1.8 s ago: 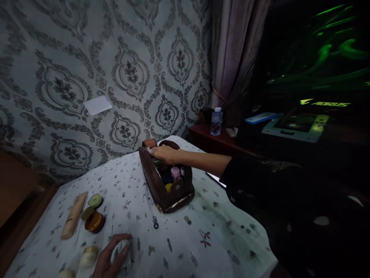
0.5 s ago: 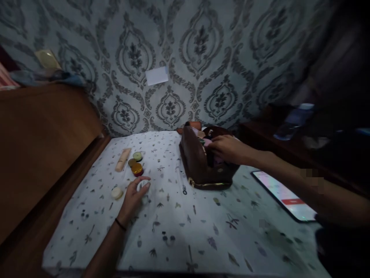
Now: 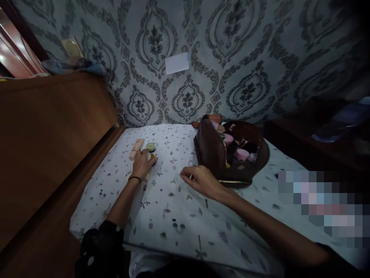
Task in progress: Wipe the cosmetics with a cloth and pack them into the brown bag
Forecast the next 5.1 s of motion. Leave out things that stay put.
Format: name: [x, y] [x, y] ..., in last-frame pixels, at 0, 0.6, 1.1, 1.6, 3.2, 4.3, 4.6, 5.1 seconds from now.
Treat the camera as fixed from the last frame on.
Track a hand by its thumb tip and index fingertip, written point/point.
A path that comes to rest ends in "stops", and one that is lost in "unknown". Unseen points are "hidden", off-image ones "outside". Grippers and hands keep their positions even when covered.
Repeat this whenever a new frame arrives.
white patterned cloth: [163, 175] [168, 177] [157, 168] [175, 178] hidden [163, 177] [162, 182] hidden
red jar with gold lid: [151, 158] [173, 179] [172, 180] hidden [173, 180] stops
left hand: [155, 157]/[150, 152] [175, 179]/[175, 169] [163, 169]/[160, 165] [176, 183]/[176, 173] unknown
right hand: [183, 176]/[181, 178] [169, 187]/[168, 168] [167, 191]/[169, 169] [173, 187]/[170, 166] [172, 185]/[172, 178] [171, 189]/[169, 174] [170, 189]/[169, 174] [173, 187]/[168, 174]

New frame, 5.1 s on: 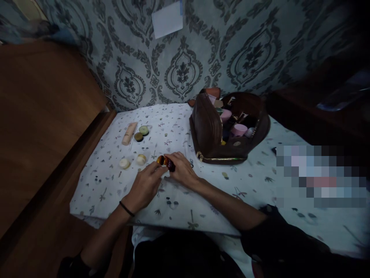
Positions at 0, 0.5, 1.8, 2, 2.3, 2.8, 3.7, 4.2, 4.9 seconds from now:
white patterned cloth: hidden hidden [157, 165] [154, 165] [155, 163] [153, 163] [152, 171] stops
red jar with gold lid: [166, 162] [163, 167] [169, 161] [168, 160] [169, 160] [167, 164] [164, 169] stops
left hand: [158, 176]/[170, 170] [152, 160]/[160, 155] [160, 166]/[159, 164] [160, 167]/[157, 164] [159, 164]/[156, 162] [155, 164]/[157, 160] [145, 174]/[155, 168] [144, 175]/[154, 167] [144, 178]/[154, 169]
right hand: [167, 168]/[161, 156] [161, 175]/[158, 162] [164, 168]/[164, 158] [163, 169]/[163, 158] [167, 167]/[165, 154] [168, 166]/[164, 155] [162, 178]/[161, 163] [161, 180]/[158, 165] [160, 180]/[158, 163]

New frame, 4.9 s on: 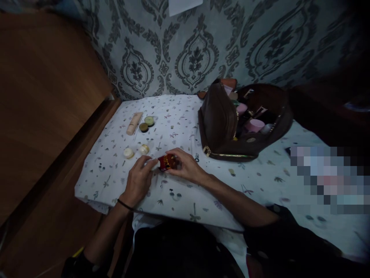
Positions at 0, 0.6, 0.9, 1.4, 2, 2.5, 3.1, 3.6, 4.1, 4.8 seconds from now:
white patterned cloth: [156, 164] [159, 161] [167, 162] [158, 165] [155, 167] [155, 165] [164, 164] [159, 168] [159, 167] [156, 160]
red jar with gold lid: [168, 162] [170, 159] [174, 159] [171, 161] [167, 163] [167, 165] [173, 161] [170, 164] stops
left hand: [148, 168]/[159, 161] [152, 165]/[162, 158] [160, 165]/[171, 159] [150, 169]/[161, 161] [149, 170]/[159, 163] [150, 168]/[159, 161] [156, 167]/[168, 161] [152, 173]/[163, 165] [153, 170]/[162, 162] [159, 164]/[164, 157]
right hand: [165, 172]/[163, 155] [167, 168]/[166, 153] [168, 167]/[165, 153] [166, 171]/[164, 154] [166, 171]/[164, 155] [166, 175]/[163, 158] [166, 172]/[164, 154] [167, 175]/[163, 158] [170, 176]/[163, 157] [175, 173]/[167, 157]

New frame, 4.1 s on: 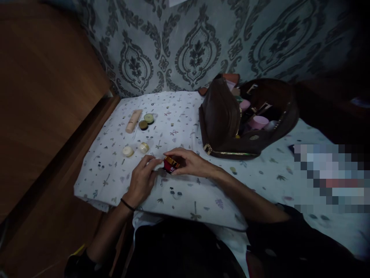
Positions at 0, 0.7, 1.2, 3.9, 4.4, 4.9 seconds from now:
white patterned cloth: [159, 165] [156, 159] [166, 161] hidden hidden [170, 162]
red jar with gold lid: [171, 164] [172, 163] [177, 147] hidden hidden [242, 114]
left hand: [152, 169]/[163, 161] [159, 162]/[164, 155] [169, 163]/[169, 158] unknown
right hand: [170, 175]/[163, 155] [175, 172]/[167, 155] [176, 156]/[179, 141] [239, 107]/[231, 87] [245, 104]/[234, 92] [249, 115]/[252, 110]

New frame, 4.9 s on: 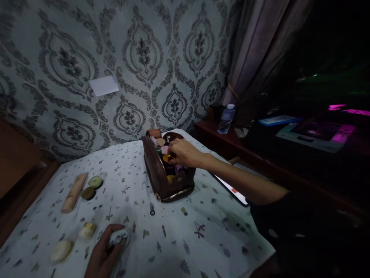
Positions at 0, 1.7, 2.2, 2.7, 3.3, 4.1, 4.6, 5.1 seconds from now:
white patterned cloth: [119, 237] [74, 236] [74, 235] [74, 234] [83, 234] [88, 240] [87, 241] [85, 240]
small cream jar with yellow lid: [87, 230] hidden [95, 231] [94, 235] [102, 227] [106, 217] [105, 222] [102, 222]
left hand: [125, 233]/[122, 228] [83, 233]/[81, 224] unknown
right hand: [170, 161]/[170, 157] [93, 258]/[91, 231] [89, 251]/[91, 227] [90, 249]/[91, 229] [95, 242]/[95, 227] [101, 228]/[101, 215] [105, 230]/[94, 222] [100, 233]/[93, 221]

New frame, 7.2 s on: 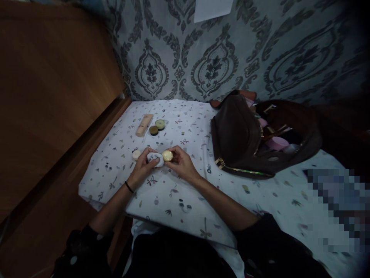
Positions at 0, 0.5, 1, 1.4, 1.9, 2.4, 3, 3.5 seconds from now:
small cream jar with yellow lid: [168, 156] [164, 160] [160, 166] [163, 161] [166, 155] [166, 155] [164, 163] [168, 154]
right hand: [164, 162]/[167, 154] [163, 165]/[160, 154] [161, 172]/[162, 161] [160, 169]/[167, 155] [163, 163]/[169, 152] [163, 163]/[168, 152] [160, 169]/[161, 160] [165, 157]/[167, 148]

